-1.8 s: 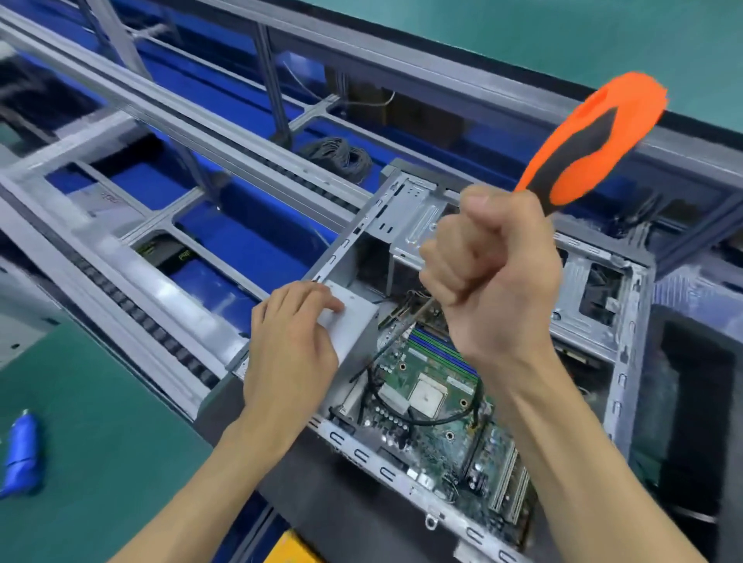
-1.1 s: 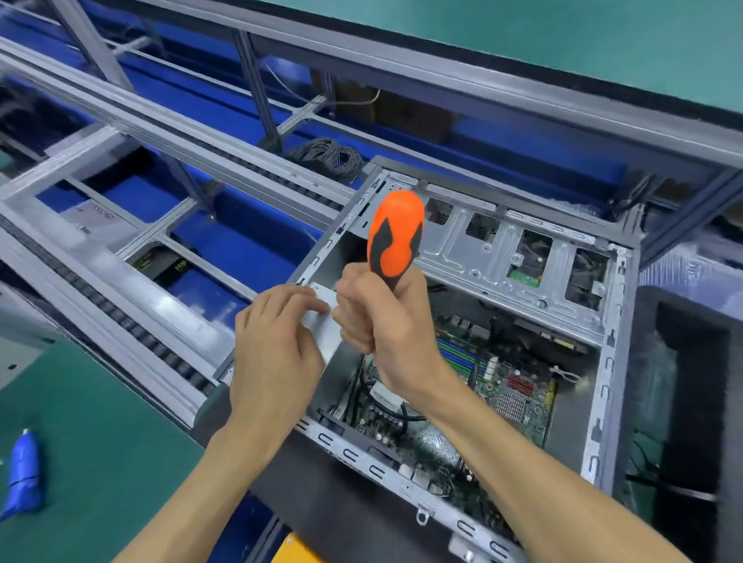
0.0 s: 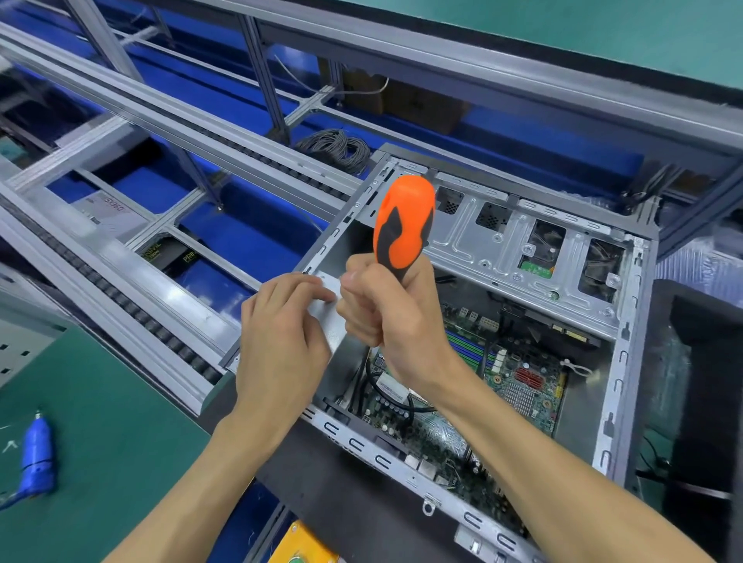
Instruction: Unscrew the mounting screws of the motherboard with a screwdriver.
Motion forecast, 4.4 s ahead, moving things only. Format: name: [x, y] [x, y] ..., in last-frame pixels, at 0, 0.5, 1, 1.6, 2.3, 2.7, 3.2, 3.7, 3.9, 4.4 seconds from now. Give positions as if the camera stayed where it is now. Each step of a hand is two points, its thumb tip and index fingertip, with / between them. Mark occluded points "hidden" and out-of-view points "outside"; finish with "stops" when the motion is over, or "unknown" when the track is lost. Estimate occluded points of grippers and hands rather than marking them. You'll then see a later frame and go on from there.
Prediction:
long screwdriver with orange and black handle: [398, 251] [402, 247] [398, 249] [399, 249] [398, 252] [383, 264] [349, 288] [340, 286] [337, 285] [327, 283]
left hand: [301, 321]/[327, 297] [302, 320]/[328, 298] [302, 320]/[327, 297] [301, 321]/[328, 297] [302, 319]/[328, 299] [306, 318]/[329, 300] [240, 188]/[306, 199] [355, 170]/[300, 326] [302, 146]/[297, 308] [344, 268]/[358, 206]
right hand: [344, 281]/[390, 302] [347, 276]/[394, 298] [346, 277]/[391, 302] [344, 276]/[391, 302] [340, 279]/[389, 304] [331, 292]/[377, 314] [295, 326]/[348, 336] [277, 356]/[299, 363] [279, 348]/[301, 372] [332, 302]/[305, 303]

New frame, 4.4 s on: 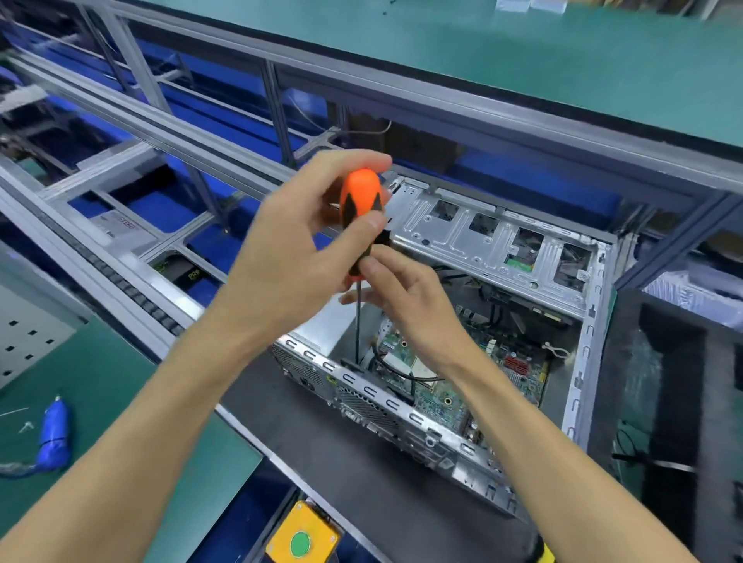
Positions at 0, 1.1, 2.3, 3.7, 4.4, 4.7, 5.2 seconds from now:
long screwdriver with orange and black handle: [361, 238] [320, 259] [308, 256] [416, 202] [407, 214] [396, 225] [381, 242]
left hand: [379, 216]/[391, 174] [366, 287]/[364, 257] [350, 257]/[356, 235] [304, 246]/[341, 258] [348, 277]/[367, 290] [354, 288]/[365, 299] [355, 286]/[361, 302]
right hand: [360, 261]/[338, 263] [332, 309]/[341, 306] [320, 328]/[344, 329] [381, 248]/[392, 294] [380, 259]/[390, 296] [374, 263]/[385, 299] [363, 275]/[379, 305]

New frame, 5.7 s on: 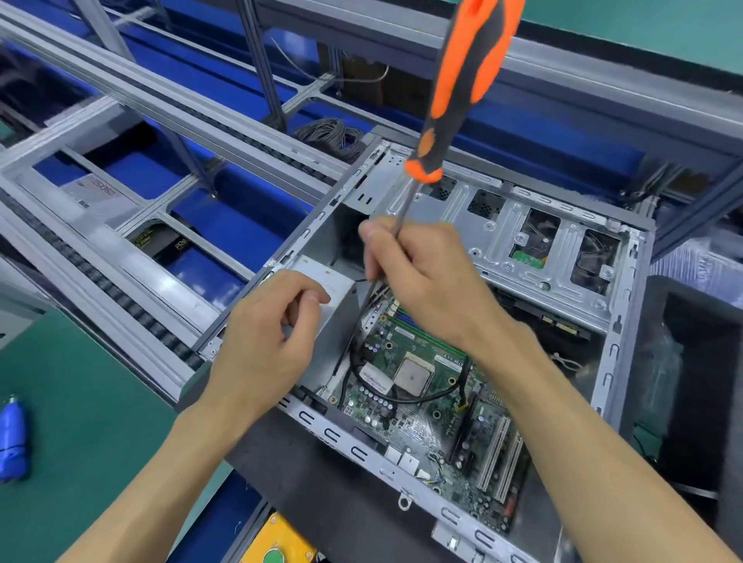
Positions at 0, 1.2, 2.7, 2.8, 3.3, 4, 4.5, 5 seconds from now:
long screwdriver with orange and black handle: [425, 168] outside outside outside outside [461, 124] [478, 89] [478, 53]
left hand: [311, 293]/[327, 304] [600, 371]/[625, 395] [439, 278]/[480, 288] [394, 271]/[444, 271] [360, 279]/[395, 296] [345, 241]/[362, 224] [386, 301]/[370, 311] [375, 292]/[375, 303]
right hand: [366, 223]/[372, 279] outside outside/[742, 283] outside/[710, 258] [659, 47]/[594, 130] [421, 163]/[422, 211] [452, 99]/[449, 158] [450, 66]/[457, 125]

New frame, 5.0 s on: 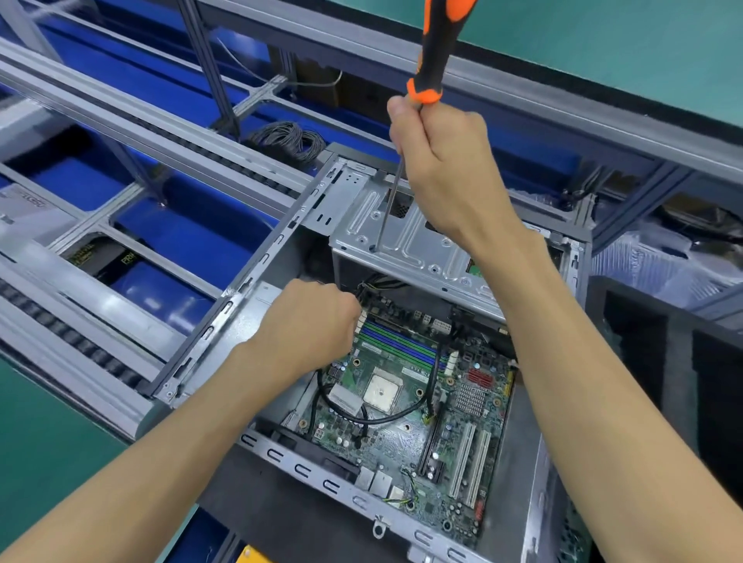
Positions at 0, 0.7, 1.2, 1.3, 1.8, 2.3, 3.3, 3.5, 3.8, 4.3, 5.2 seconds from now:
long screwdriver with orange and black handle: [425, 89] [390, 164] [390, 164] [389, 164] [393, 154] [391, 162] [394, 134] [396, 135] [394, 121] [386, 144] [379, 151]
left hand: [340, 312]/[341, 323] [338, 308]/[344, 320] [338, 303]/[349, 316] [336, 278]/[355, 290] [411, 117]/[373, 86] [411, 111]/[396, 86] [392, 50]/[422, 20] [398, 55]/[424, 35] [430, 55]/[388, 56] [393, 67]/[420, 19] [433, 105]/[378, 86]
right hand: [399, 100]/[409, 157] [368, 173]/[386, 221] [371, 173]/[379, 220] [370, 176]/[375, 222] [373, 181]/[372, 224] [369, 189]/[367, 234] [372, 149]/[388, 143] [376, 151]/[389, 146] [374, 151]/[384, 134] [392, 156]/[382, 146] [357, 177]/[401, 207]

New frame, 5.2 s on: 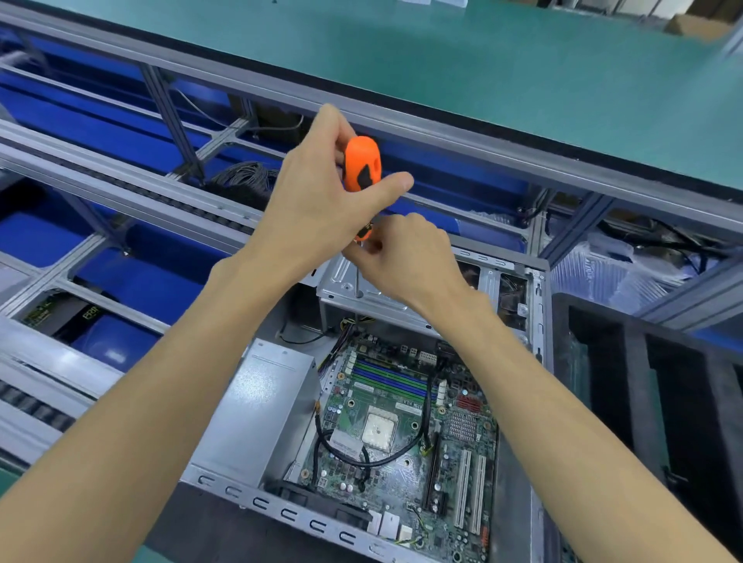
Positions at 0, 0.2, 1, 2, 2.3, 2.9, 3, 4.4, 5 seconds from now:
long screwdriver with orange and black handle: [362, 215] [371, 199] [377, 219] [374, 218] [366, 217] [403, 154] [412, 140] [401, 166] [362, 209]
left hand: [408, 180]/[358, 164] [413, 184]/[399, 127] [399, 160]/[406, 129] [364, 181]/[352, 149] [318, 308]/[342, 321] [321, 325]/[324, 321] [335, 335]/[323, 331] [321, 363]/[345, 343] [317, 357]/[330, 325]
right hand: [341, 235]/[384, 258] [352, 245]/[375, 263] [353, 250]/[388, 274] [357, 264]/[372, 270] [348, 255]/[359, 277] [369, 203]/[372, 242] [377, 192]/[377, 231] [374, 216]/[374, 251] [348, 248]/[360, 278]

